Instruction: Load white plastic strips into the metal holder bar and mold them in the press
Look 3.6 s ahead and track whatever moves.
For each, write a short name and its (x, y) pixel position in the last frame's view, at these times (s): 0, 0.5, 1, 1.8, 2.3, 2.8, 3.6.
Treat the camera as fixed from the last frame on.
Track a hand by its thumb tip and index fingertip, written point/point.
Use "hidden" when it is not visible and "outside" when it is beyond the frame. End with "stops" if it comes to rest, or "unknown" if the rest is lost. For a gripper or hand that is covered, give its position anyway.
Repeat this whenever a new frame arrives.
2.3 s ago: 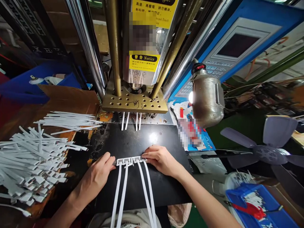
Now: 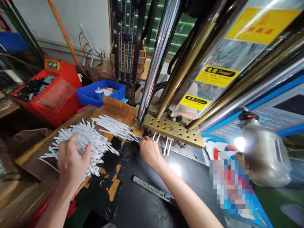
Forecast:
metal holder bar: (153, 189) (158, 192) (157, 190) (155, 187) (155, 187) (151, 184) (154, 184)
white plastic strip: hidden (135, 164) (142, 220) (153, 222) stops
white plastic strip: hidden (178, 182) outside outside stops
white plastic strip: hidden hidden hidden (135, 140) (160, 171) outside outside
white plastic strip: hidden hidden hidden hidden hidden (111, 163) (132, 216)
left hand: (94, 144)/(83, 136) (153, 190)/(156, 194) (154, 187)/(155, 194) (119, 139)/(120, 145) (135, 128)/(130, 125) (138, 156)/(138, 151) (146, 183)/(149, 186)
right hand: (143, 145)/(142, 147) (169, 201)/(166, 204) (167, 199)/(160, 195) (151, 147)/(150, 150) (188, 190)/(181, 190) (173, 196)/(168, 196) (170, 193)/(166, 196)

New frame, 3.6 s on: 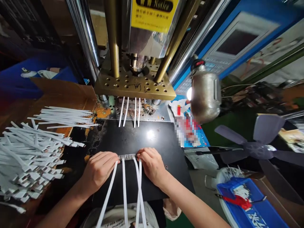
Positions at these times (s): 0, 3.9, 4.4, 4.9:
white plastic strip: (108, 193) (120, 115) stops
left hand: (116, 161)/(119, 162) (77, 198)/(95, 176) (76, 197)/(94, 176) (92, 197)/(97, 176)

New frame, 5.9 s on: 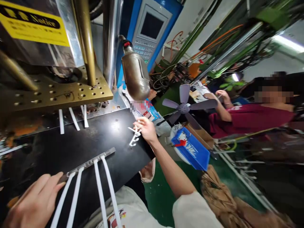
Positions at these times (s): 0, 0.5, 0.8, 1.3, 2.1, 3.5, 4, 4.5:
metal holder bar: (87, 166) (84, 169) (83, 171) (74, 181) (74, 181) (90, 175) (90, 176) (85, 178)
bunch of molded white strips: (78, 205) (67, 213) (57, 220) hidden hidden hidden hidden hidden
white plastic strip: hidden hidden hidden hidden outside outside (70, 224) (70, 224)
white plastic strip: hidden hidden hidden hidden outside (97, 203) (105, 189) (105, 189)
white plastic strip: hidden hidden hidden hidden hidden (2, 154) outside (119, 144)
right hand: (136, 125)/(134, 122) (131, 150)/(124, 144) (97, 163)/(83, 170) (25, 159)/(30, 157) (75, 175)/(79, 181) (105, 168)/(97, 176) (52, 141)/(54, 143) (107, 161)/(105, 166)

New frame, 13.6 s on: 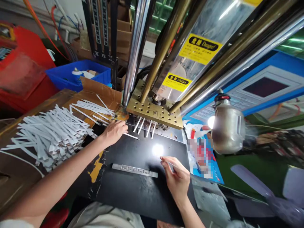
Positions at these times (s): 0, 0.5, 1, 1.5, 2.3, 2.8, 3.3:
metal holder bar: (135, 170) (132, 168) (132, 164) (133, 165) (131, 166) (129, 165) (131, 163)
white plastic strip: (172, 165) (157, 209) (142, 201) (141, 199) stops
white plastic strip: (133, 126) (142, 128) (125, 178) (134, 190) (136, 177) stops
white plastic strip: (127, 134) (127, 134) (127, 134) (127, 134) (176, 162) (152, 192) (155, 184)
white plastic strip: (85, 114) (85, 114) (85, 114) (85, 114) (80, 108) (88, 138) (102, 185)
left hand: (125, 130)/(124, 132) (134, 125)/(133, 127) (124, 159)/(130, 160) (129, 168)/(133, 170) (105, 125)/(98, 123) unknown
right hand: (163, 160)/(160, 159) (144, 174)/(139, 173) (142, 169)/(138, 173) (144, 165)/(136, 167) (151, 168)/(147, 168) (146, 170)/(142, 171) (144, 168)/(141, 168)

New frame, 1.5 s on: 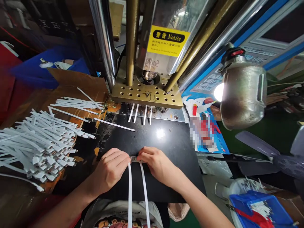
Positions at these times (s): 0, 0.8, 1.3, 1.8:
white plastic strip: (130, 194) (131, 179) stops
white plastic strip: (114, 125) (174, 159) (147, 203) (151, 188)
white plastic strip: (69, 114) (58, 110) (74, 142) (99, 189)
left hand: (128, 163)/(133, 164) (94, 123)/(88, 122) unknown
right hand: (145, 157)/(136, 160) (152, 158)/(148, 160) (147, 161)/(143, 163) (145, 160)/(141, 161)

